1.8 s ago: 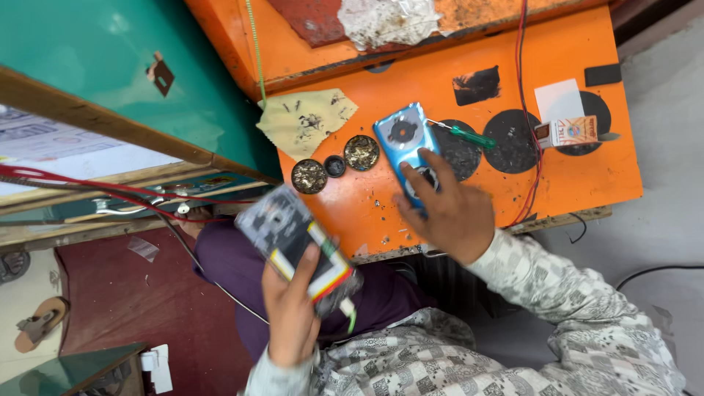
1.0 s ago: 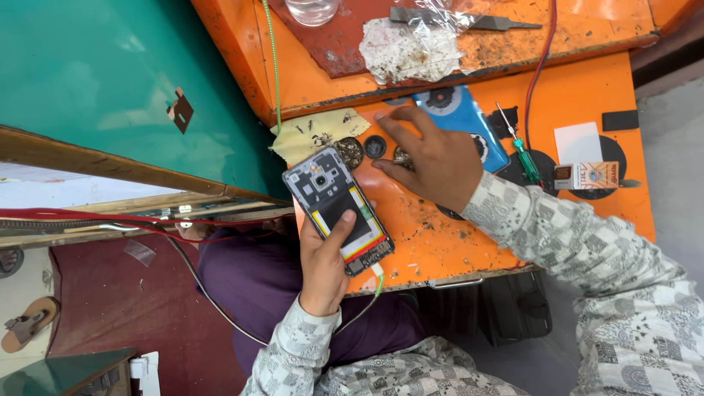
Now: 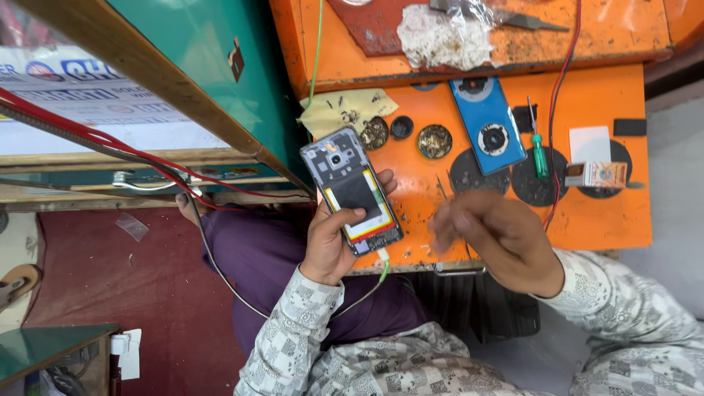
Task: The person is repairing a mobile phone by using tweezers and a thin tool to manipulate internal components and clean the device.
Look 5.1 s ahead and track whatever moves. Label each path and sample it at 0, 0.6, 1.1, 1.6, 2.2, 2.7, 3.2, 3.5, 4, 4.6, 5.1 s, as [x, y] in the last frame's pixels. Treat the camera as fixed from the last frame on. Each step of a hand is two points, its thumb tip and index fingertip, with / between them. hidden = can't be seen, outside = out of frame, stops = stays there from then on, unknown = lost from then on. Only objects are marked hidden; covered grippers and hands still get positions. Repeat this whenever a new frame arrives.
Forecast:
opened smartphone with exposed battery: [352, 191] [347, 206] [347, 201] [346, 199] [345, 200] [347, 202] [346, 201] [346, 200] [345, 204] [348, 205] [355, 204]
metal tweezers: [454, 218] [466, 271] [444, 278] [437, 276] [428, 275] [420, 258] [432, 277] [429, 269] [436, 261] [427, 246] [421, 236]
charging cable with green and white plug: [386, 266] [370, 286] [375, 281] [378, 277] [377, 278] [381, 279] [379, 280] [379, 278] [378, 284] [376, 285] [371, 289]
left hand: [361, 216]/[367, 167] [318, 202]/[365, 180] [331, 198]/[375, 187] [349, 199]/[371, 185] [346, 199]/[371, 189] [347, 201]/[367, 183] [347, 203]/[369, 193] [348, 199]/[369, 186] [345, 204]/[367, 194] [349, 204]/[371, 194] [358, 202]/[381, 198]
right hand: [463, 219]/[444, 218] [437, 262]/[429, 247] [420, 265]/[428, 259] [415, 258]/[422, 258] [409, 258]/[415, 256] [402, 239]/[408, 240] [413, 262]/[419, 263] [411, 252]/[415, 253] [418, 258]/[422, 246] [445, 266]/[423, 239] [429, 246]/[421, 230]

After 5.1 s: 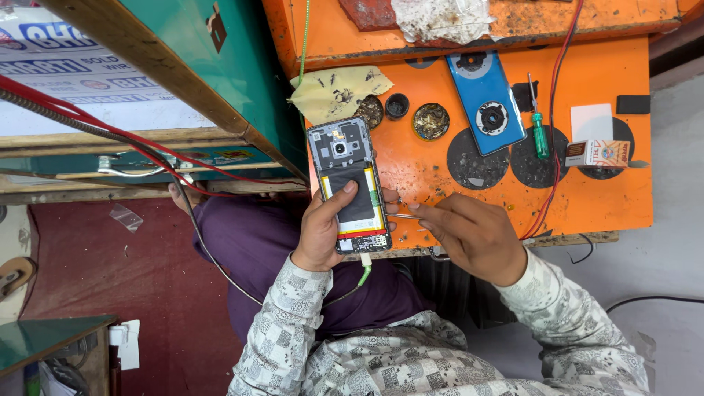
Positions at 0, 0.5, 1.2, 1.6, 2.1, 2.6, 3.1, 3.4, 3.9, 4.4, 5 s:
right hand: [426, 227]/[418, 210] [419, 236]/[417, 211] [423, 221]/[418, 213] [423, 220]/[417, 210] [410, 222]/[416, 205] [414, 220]/[412, 203] stops

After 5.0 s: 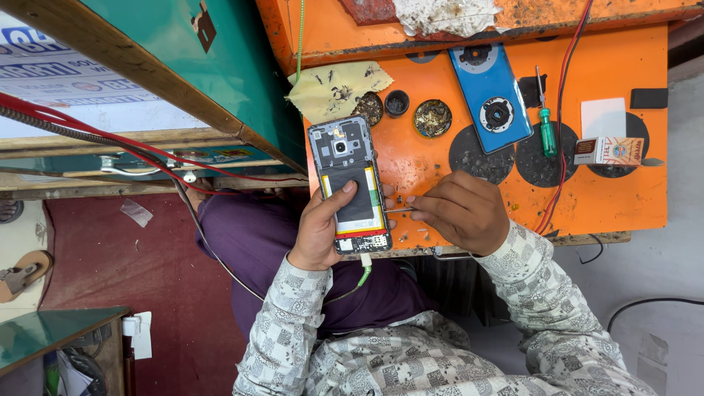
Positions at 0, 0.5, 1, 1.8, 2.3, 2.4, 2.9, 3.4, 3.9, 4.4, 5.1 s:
opened smartphone with exposed battery: [350, 185] [350, 186] [351, 185] [355, 185] [353, 186] [355, 186] [381, 198] [357, 186] [345, 185] [339, 181] [337, 178]
metal tweezers: [414, 209] [412, 207] [416, 208] [427, 277] [437, 346] [440, 364] [424, 308] [414, 273] [391, 285] [374, 297] [364, 290]
charging cable with green and white plug: [366, 272] [367, 272] [369, 272] [375, 267] [373, 266] [376, 266] [371, 282] [368, 269] [355, 270] [348, 273] hidden
left hand: [351, 183]/[373, 172] [351, 185]/[373, 172] [352, 185]/[374, 173] [348, 189]/[379, 171] [341, 187]/[378, 165] [342, 184]/[386, 166] [330, 178]/[393, 169] [316, 166]/[375, 156] [309, 168]/[359, 143] [302, 168]/[349, 141] [296, 167]/[354, 141]
right hand: [414, 217]/[416, 202] [414, 217]/[416, 202] [412, 218]/[419, 202] outside [480, 367]/[497, 363] [458, 321]/[453, 312] [502, 253]/[497, 237] [394, 267]/[393, 257] [365, 272]/[376, 273] [353, 276]/[356, 281] [349, 268]/[348, 273]

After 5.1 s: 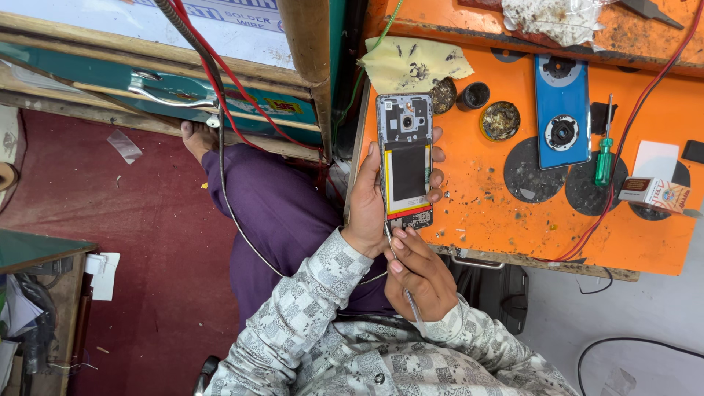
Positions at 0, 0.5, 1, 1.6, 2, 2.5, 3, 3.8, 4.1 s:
opened smartphone with exposed battery: [406, 163] [412, 163] [408, 163] [403, 167] [399, 167] [398, 171] [396, 170] [400, 174] [410, 180]
metal tweezers: [405, 282] [407, 279] [429, 279] [441, 281] [429, 277] [438, 279] [438, 282] [488, 292] [499, 281]
charging cable with green and white plug: hidden hidden [402, 264] [411, 264] [412, 266] [413, 270] [411, 269] [420, 261] [430, 266]
left hand: [368, 141]/[431, 129] [375, 143]/[437, 133] [375, 146]/[435, 130] [373, 142]/[422, 132] [376, 150]/[419, 136] [363, 150]/[416, 134] [363, 151]/[417, 134] [370, 155]/[415, 135] [401, 157]/[412, 138]
right hand: [389, 256]/[394, 261] [390, 245]/[395, 251] [404, 257]/[420, 261] [415, 258]/[431, 263] [407, 246]/[422, 253] [418, 263]/[435, 270] [413, 266]/[431, 269] [466, 260]/[482, 253] [449, 248]/[470, 212]

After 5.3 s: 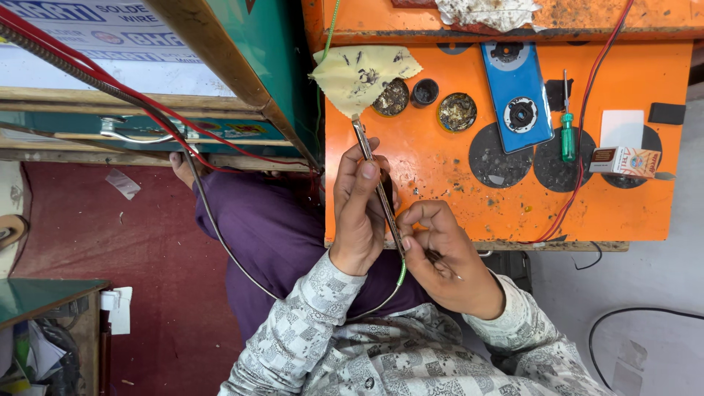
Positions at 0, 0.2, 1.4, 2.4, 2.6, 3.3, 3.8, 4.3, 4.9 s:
opened smartphone with exposed battery: [380, 187] [382, 191] [352, 190] [354, 187] [355, 188] [370, 181] [373, 183] [376, 182] [366, 183]
metal tweezers: [440, 264] [439, 265] [435, 292] [429, 289] [428, 292] [441, 274] [449, 262] [462, 354] [450, 258]
left hand: [371, 166]/[375, 143] [371, 167]/[380, 144] [332, 189]/[350, 143] [337, 186]/[347, 143] [338, 184]/[347, 142] [358, 164]/[367, 143] [364, 166]/[365, 147] [370, 165]/[365, 147] [351, 164]/[360, 143]
right hand: [406, 247]/[408, 223] [406, 251]/[410, 233] [404, 279]/[421, 280] [404, 273]/[421, 276] [402, 267]/[416, 274] [446, 297]/[425, 256] [453, 275]/[453, 265] [490, 363]/[463, 369] [440, 261]/[432, 242]

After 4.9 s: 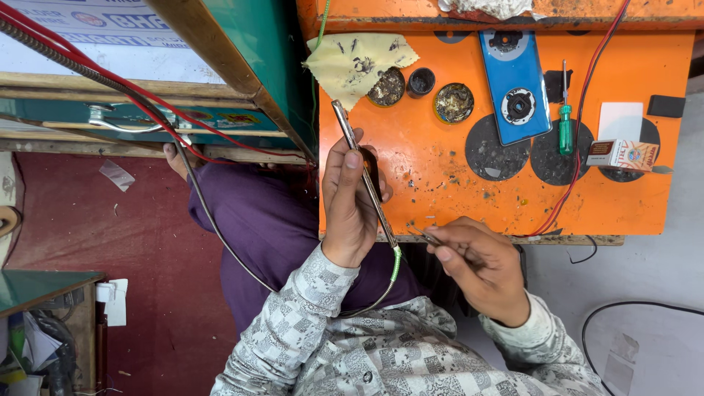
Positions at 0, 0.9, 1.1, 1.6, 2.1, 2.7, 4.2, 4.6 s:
opened smartphone with exposed battery: [365, 174] [366, 180] [366, 177] [367, 184] [371, 184] [377, 191] [371, 193] [379, 195]
metal tweezers: [451, 251] [452, 258] [452, 254] [471, 239] [455, 230] [433, 216] [498, 218] [461, 128]
charging cable with green and white plug: [397, 261] [406, 253] [408, 246] [411, 256] [403, 256] [401, 268] [361, 280] [366, 280]
left hand: [351, 154]/[359, 132] [379, 183]/[341, 139] [388, 188]/[336, 140] [378, 195]/[338, 142] [391, 194]/[349, 143] [385, 198]/[360, 144] [340, 158]/[404, 134] [352, 158]/[406, 146]
right hand: [440, 254]/[432, 235] [446, 258]/[437, 236] [448, 254]/[442, 231] [444, 235]/[447, 210] [418, 244]/[421, 200] [411, 251]/[419, 234] [466, 210]/[470, 180] [423, 136]/[433, 124]

